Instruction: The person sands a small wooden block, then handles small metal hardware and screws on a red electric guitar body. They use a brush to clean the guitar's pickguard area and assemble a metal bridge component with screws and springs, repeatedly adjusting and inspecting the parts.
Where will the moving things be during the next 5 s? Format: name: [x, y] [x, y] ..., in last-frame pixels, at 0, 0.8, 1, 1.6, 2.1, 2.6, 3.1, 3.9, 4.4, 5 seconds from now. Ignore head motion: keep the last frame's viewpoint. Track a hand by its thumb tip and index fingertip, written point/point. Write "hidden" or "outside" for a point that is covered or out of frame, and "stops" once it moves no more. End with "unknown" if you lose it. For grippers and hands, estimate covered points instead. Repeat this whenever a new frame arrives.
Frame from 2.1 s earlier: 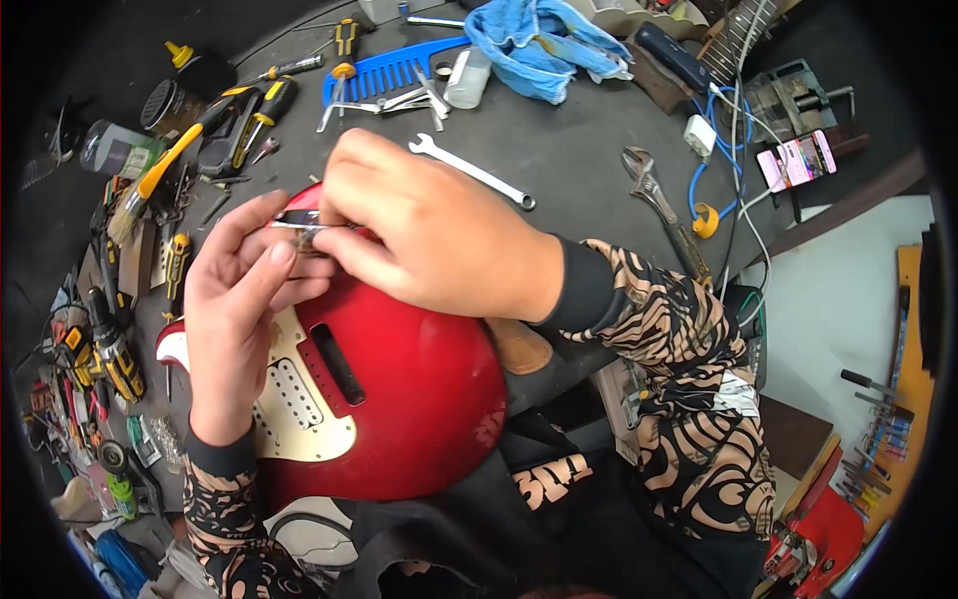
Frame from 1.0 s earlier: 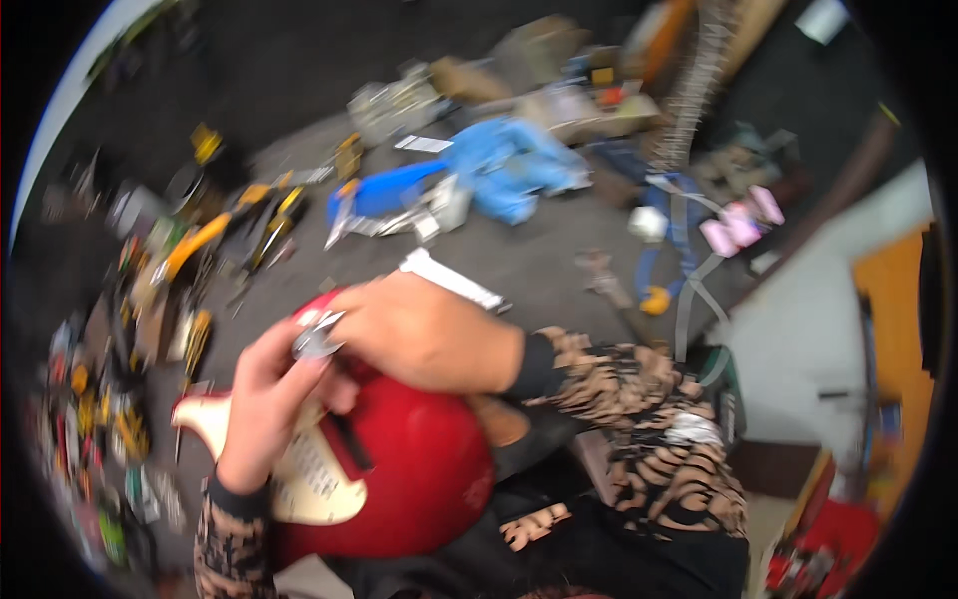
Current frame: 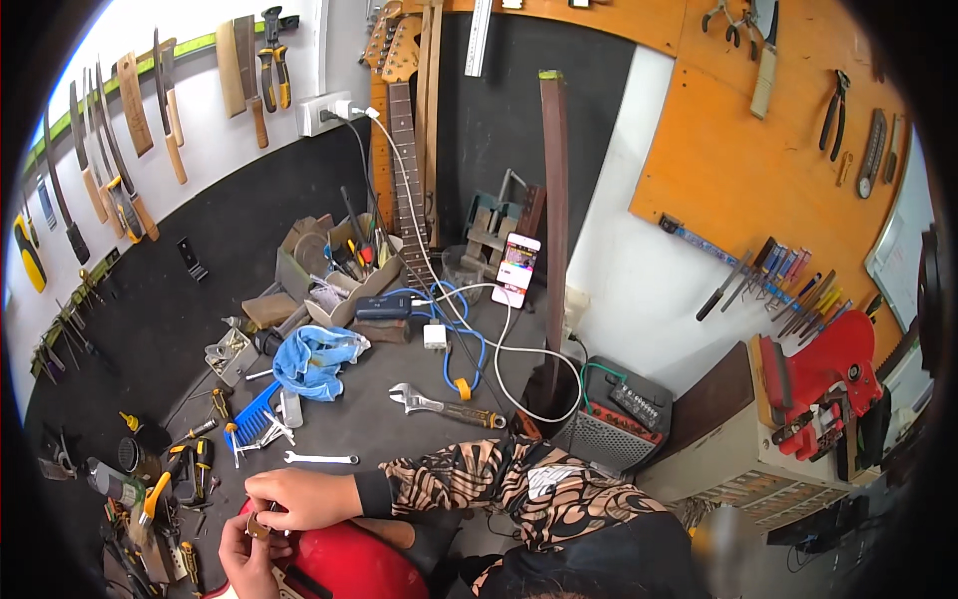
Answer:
chrome oval guitar jack plate: [259, 526] [251, 530] [264, 529] [261, 532] [277, 517] [288, 498] [289, 497] [288, 500] [285, 492] [287, 500]
left hand: [261, 529]/[265, 522] [258, 540]/[256, 519] [262, 535]/[261, 519] [268, 540]/[266, 527] [274, 532]/[265, 513] [271, 510]/[282, 507] [273, 505]/[284, 506] [272, 505]/[282, 506] [266, 502]/[278, 497] [268, 510]/[274, 513]
right hand: [268, 522]/[272, 509] [261, 524]/[255, 516] [264, 526]/[262, 521] [269, 525]/[269, 519] [280, 506]/[277, 500] [289, 486]/[286, 481] [289, 485]/[286, 481] [289, 487]/[285, 483] [287, 481]/[284, 477] [294, 486]/[290, 482]

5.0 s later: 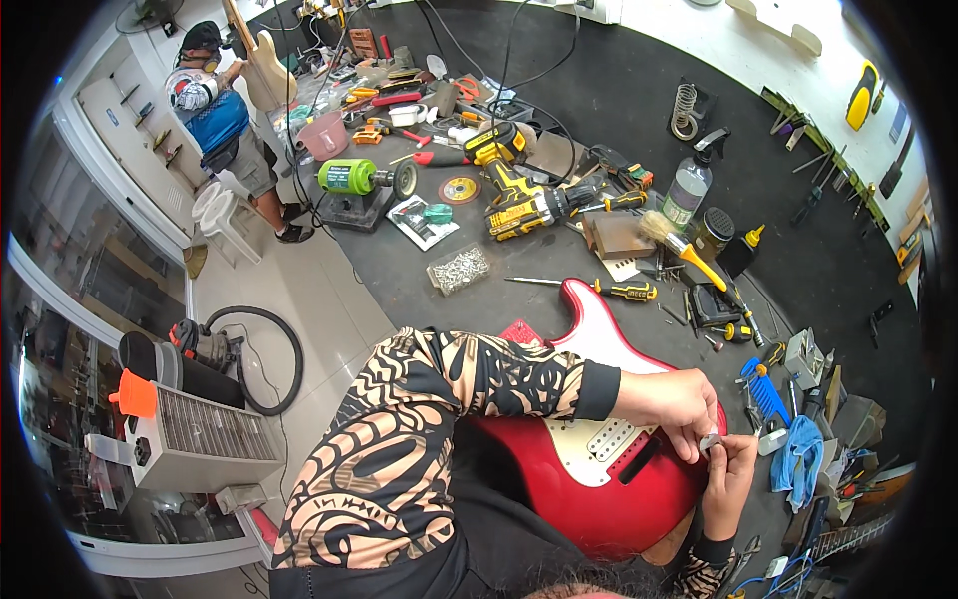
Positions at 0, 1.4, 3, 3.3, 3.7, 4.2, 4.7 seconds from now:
chrome oval guitar jack plate: [711, 445] [719, 439] [713, 433] [712, 427] [710, 417] [701, 428] [701, 433]
left hand: [711, 429]/[706, 432] [720, 431]/[713, 437] [706, 417]/[711, 410] [700, 421]/[705, 414] [699, 406]/[700, 406] [679, 430]/[683, 423] [664, 438]/[685, 430]
right hand: [717, 449]/[720, 445] [724, 440]/[725, 441] [735, 430]/[721, 421] [736, 426]/[725, 414] [733, 417]/[722, 403] [727, 425]/[719, 415] [719, 439]/[721, 421]

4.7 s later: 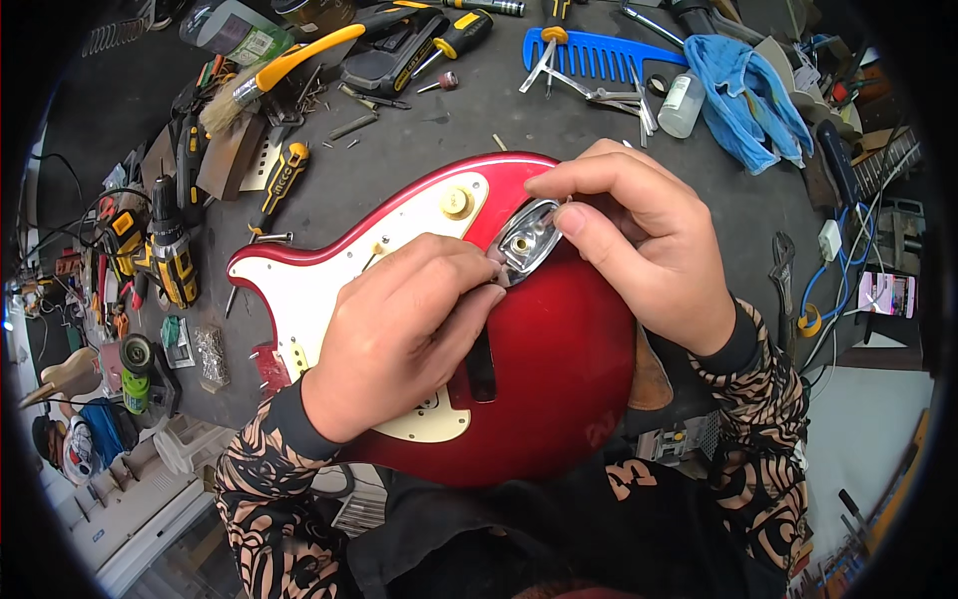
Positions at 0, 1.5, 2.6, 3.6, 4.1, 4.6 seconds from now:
chrome oval guitar jack plate: [527, 240] [543, 240] [532, 271] [551, 269] [552, 278] [554, 284]
left hand: [483, 296]/[492, 266] [484, 272]/[501, 223] [491, 259]/[505, 257] [504, 304]/[519, 275] [503, 314]/[517, 280] [503, 320]/[513, 291]
right hand: [569, 217]/[540, 189] [565, 214]/[543, 199] [530, 266]/[525, 233] [552, 263]/[541, 239] [552, 275]/[537, 246] [550, 285]/[534, 255]

